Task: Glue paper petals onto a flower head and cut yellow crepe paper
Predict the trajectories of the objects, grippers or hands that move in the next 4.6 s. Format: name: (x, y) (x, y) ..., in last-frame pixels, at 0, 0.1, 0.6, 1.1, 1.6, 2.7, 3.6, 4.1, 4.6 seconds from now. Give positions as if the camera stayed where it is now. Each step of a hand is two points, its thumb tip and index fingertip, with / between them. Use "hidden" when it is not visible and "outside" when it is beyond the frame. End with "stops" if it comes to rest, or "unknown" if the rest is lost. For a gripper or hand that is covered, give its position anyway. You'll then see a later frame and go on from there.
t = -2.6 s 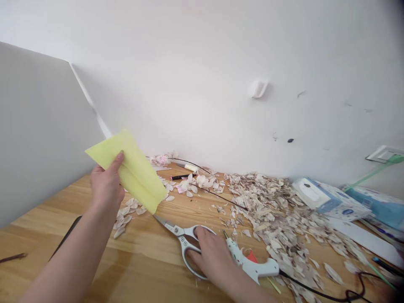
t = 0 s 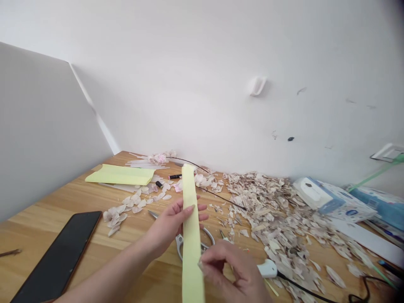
yellow crepe paper strip: (191, 234) (196, 236) (200, 240) (210, 225) (211, 221) (214, 235) (217, 235) (222, 229) (224, 230)
left hand: (196, 207)/(200, 199) (203, 215)/(208, 207) (203, 223)/(205, 211) (217, 256)/(229, 248) (220, 240)/(218, 238) (218, 246)/(213, 242) (222, 250)/(217, 253) (223, 265)/(212, 256) (223, 251)/(219, 259)
right hand: (204, 265)/(201, 265) (212, 253)/(211, 258) (210, 247)/(198, 251) (214, 231)/(218, 240) (214, 226)/(216, 227) (225, 214)/(226, 224) (228, 215)/(234, 230) (234, 208)/(237, 222) (236, 207)/(239, 221)

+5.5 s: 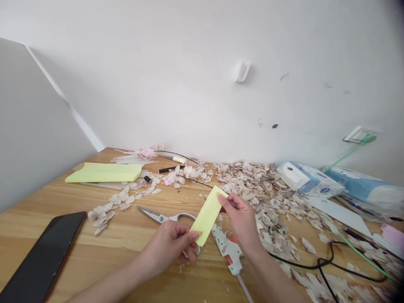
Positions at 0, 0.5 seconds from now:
yellow crepe paper strip: (208, 216) (209, 206)
left hand: (203, 231)/(196, 249) (203, 228)/(198, 235)

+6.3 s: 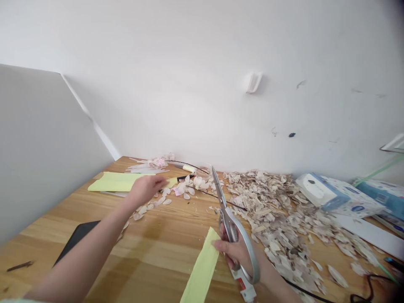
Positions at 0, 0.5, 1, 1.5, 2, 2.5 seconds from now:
yellow crepe paper strip: (202, 269) (196, 252) (181, 252) (179, 235) (181, 247) (196, 227)
gray-handled scissors: (226, 215) (228, 215) (203, 221) (186, 256) (183, 252) (183, 252)
small yellow crepe paper offcut: (171, 182) (164, 179) (157, 177) stops
left hand: (168, 183)/(166, 188) (169, 170)/(167, 166) (189, 251)/(182, 252) (187, 230)/(189, 231) (190, 238)/(196, 242) (182, 223)/(187, 212)
right hand: (212, 240)/(222, 234) (212, 229)/(223, 229) (204, 240)/(211, 240) (197, 277)/(195, 265) (198, 263)/(193, 256) (212, 230)/(215, 231)

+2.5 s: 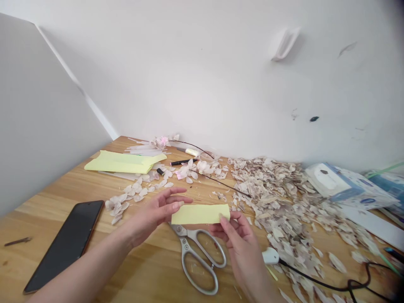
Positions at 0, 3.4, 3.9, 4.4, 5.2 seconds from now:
yellow crepe paper strip: (201, 214) (160, 184) (160, 184) (160, 184) (170, 187)
gray-handled scissors: (187, 240) hidden hidden (195, 229) (178, 233)
left hand: (187, 210)/(190, 198) (164, 184)/(169, 172) (163, 186)/(165, 167) (162, 184)/(163, 166) (171, 188)/(173, 178)

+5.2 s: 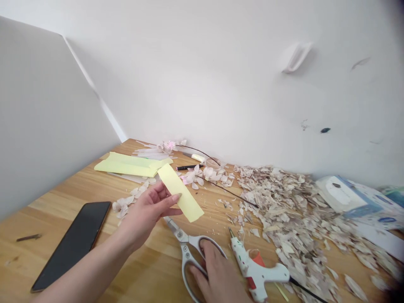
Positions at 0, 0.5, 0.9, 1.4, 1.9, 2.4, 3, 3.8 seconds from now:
yellow crepe paper strip: (181, 193) (195, 217) (214, 253) (207, 238) stops
gray-handled scissors: (186, 241) (183, 251) stops
left hand: (181, 194)/(183, 184) (198, 216)/(202, 204) (214, 252)/(223, 239) (222, 255)/(226, 246) (215, 242)/(222, 242) (212, 238)/(211, 250) (205, 227)/(211, 235) (206, 226)/(210, 239)
right hand: (199, 265)/(197, 250) (211, 255)/(206, 248) (219, 251)/(208, 250) (210, 247)/(219, 261) (205, 249)/(218, 257) (210, 243)/(211, 244) (204, 248)/(215, 265) (202, 251)/(208, 266)

